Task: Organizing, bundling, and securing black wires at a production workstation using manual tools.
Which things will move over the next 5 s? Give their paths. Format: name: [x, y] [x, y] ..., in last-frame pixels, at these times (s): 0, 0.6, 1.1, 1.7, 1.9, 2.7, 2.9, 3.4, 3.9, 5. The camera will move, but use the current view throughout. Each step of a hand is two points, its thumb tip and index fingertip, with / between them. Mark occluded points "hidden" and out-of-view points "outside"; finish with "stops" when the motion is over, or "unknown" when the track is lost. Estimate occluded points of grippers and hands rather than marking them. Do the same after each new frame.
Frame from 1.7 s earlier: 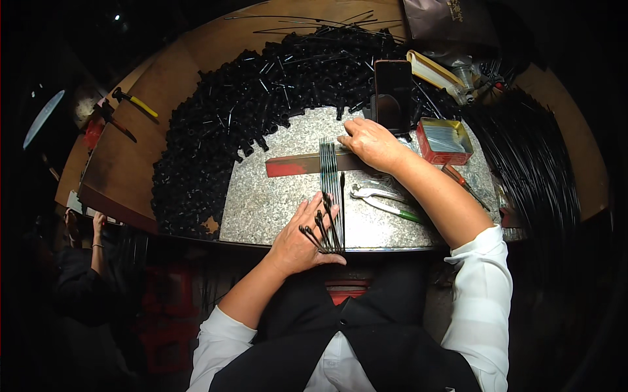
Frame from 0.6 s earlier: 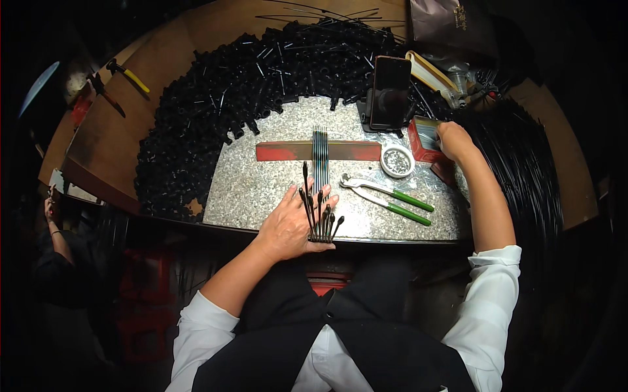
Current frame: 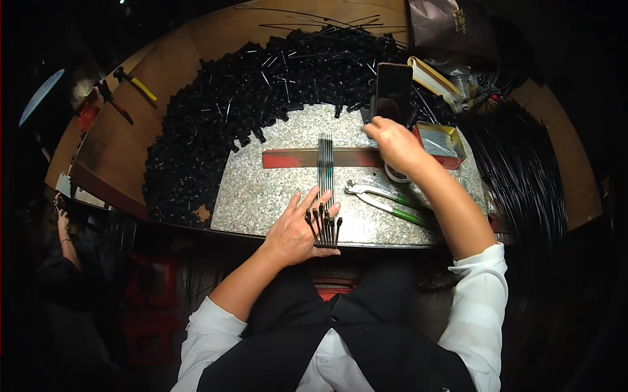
bundle of black umbrella ribs: [326, 194] [325, 196] [324, 196] [324, 196] [324, 196] [326, 194] [326, 194] [326, 193] [327, 195] [314, 219]
right hand: [381, 139]/[366, 129] [358, 143]/[355, 140] unknown

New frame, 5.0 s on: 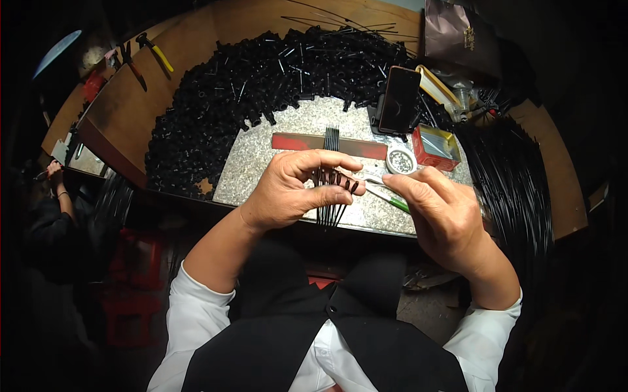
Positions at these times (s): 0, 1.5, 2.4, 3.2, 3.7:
thin metal tie wire: [375, 179] [372, 182] [370, 182] [362, 180] [359, 180]
left hand: [347, 199]/[358, 167] [362, 199]/[368, 184] [365, 206]/[370, 188] [359, 221]/[366, 179] [353, 225]/[360, 184]
right hand: [412, 193]/[393, 175] [407, 197]/[390, 176] [409, 194]/[389, 173] [397, 186]/[373, 167] [400, 188]/[377, 169]

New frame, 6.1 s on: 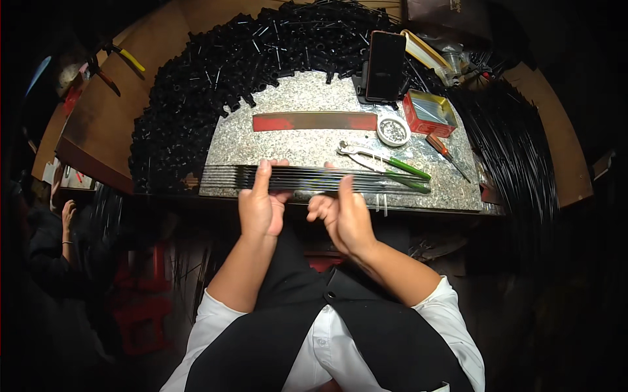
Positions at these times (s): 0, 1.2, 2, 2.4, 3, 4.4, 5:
bundle of black umbrella ribs: [316, 179] [341, 191] [335, 210] [332, 213] [325, 217] [319, 213] [320, 213]
small black plastic notch sleeve: hidden hidden hidden hidden [289, 135] [296, 156] [296, 156]
left hand: [262, 161]/[275, 161] [353, 166]/[352, 115] [207, 115]/[212, 109] [201, 113]/[202, 108] [292, 138]/[292, 123] [290, 155]/[296, 140] [291, 152]/[298, 141]
right hand: [343, 180]/[315, 181] [330, 223]/[317, 212] [325, 185]/[325, 193] [322, 186]/[323, 195] [314, 188]/[314, 198] [311, 184]/[309, 196] [311, 184]/[309, 194]

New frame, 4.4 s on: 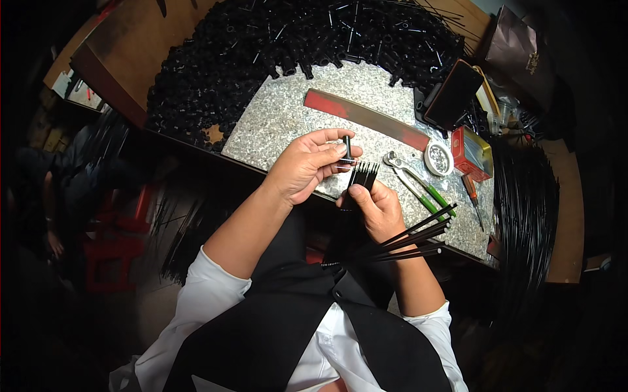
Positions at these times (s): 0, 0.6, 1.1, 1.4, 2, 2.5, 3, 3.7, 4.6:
left hand: [342, 147]/[351, 133] [345, 145]/[353, 135] [346, 150]/[355, 139] [347, 154]/[358, 143] [341, 167]/[352, 156] [348, 174]/[354, 155] [348, 171]/[356, 159] [353, 177]/[359, 160] [343, 171]/[357, 171]
right hand: [353, 186]/[344, 196] [353, 185]/[344, 193] [352, 185]/[342, 190] [351, 187]/[342, 191] [351, 187]/[345, 192] [346, 193]/[345, 194] [347, 192]/[341, 187] [350, 193]/[345, 190] [346, 197]/[348, 201]

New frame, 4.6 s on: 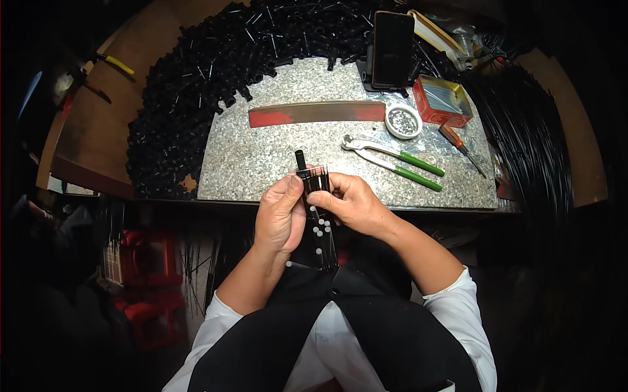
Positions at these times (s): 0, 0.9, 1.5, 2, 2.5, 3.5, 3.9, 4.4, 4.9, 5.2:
bundle of black umbrella ribs: [322, 220] [319, 218] [317, 218] [317, 216] [302, 221] [310, 218] [314, 216] [320, 230] stops
small black plastic notch sleeve: [301, 163] [299, 164] [296, 167] [294, 166] [285, 167] [307, 165] [317, 159] [321, 172] [311, 177] [314, 178]
long black plastic runner: hidden hidden hidden hidden hidden hidden [312, 100] [316, 141] [301, 147] [305, 151]
left hand: [294, 177]/[312, 171] [286, 175]/[312, 168] [282, 177]/[308, 170] [286, 176]/[309, 170] [278, 177]/[301, 168] [294, 173]/[320, 162] [304, 172]/[330, 159] [310, 178]/[338, 175] [303, 181]/[333, 184] [307, 184]/[335, 183]
right hand: [312, 198]/[319, 201] [309, 199]/[310, 205] [309, 194]/[318, 208] [310, 193]/[316, 195] [307, 205]/[306, 206] [332, 66]/[334, 65] [313, 87]/[304, 78] [308, 134]/[311, 118] [295, 161]/[293, 124] [301, 161]/[304, 126]

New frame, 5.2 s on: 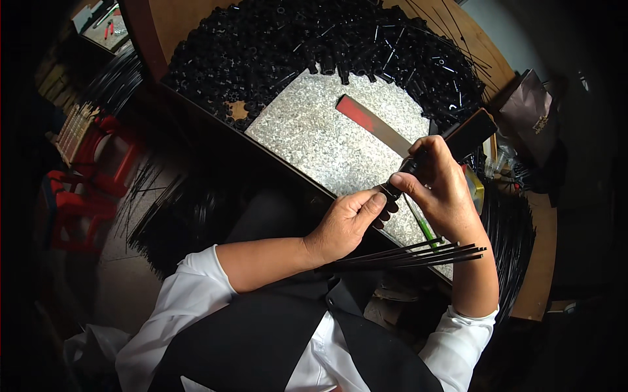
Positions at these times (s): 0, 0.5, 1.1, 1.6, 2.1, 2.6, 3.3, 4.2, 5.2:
bundle of black umbrella ribs: [358, 235] [359, 233] [359, 233] [349, 230] [347, 225] [346, 228] [348, 222] [349, 223] [341, 216]
small black plastic notch sleeve: [385, 194] [386, 189] [382, 191] [371, 184] [362, 179] [356, 177] hidden hidden hidden
long black plastic runner: [404, 172] [404, 168] [397, 168] [385, 161] [374, 155] [367, 153] [365, 154] [364, 158] [355, 142]
left hand: [382, 196]/[394, 207] [379, 185]/[397, 191] [372, 189]/[390, 190] [359, 179]/[379, 186] [355, 174]/[373, 176] [352, 176]/[367, 168] [354, 182]/[375, 179] [352, 190]/[374, 175] [340, 162]/[362, 162]
right hand: [397, 177]/[417, 155] [395, 174]/[405, 161] [381, 202]/[391, 185] [368, 197]/[386, 179] [361, 198]/[356, 202] [359, 197]/[357, 205] [360, 196]/[353, 204] [360, 198]/[352, 208] [351, 184]/[347, 196]

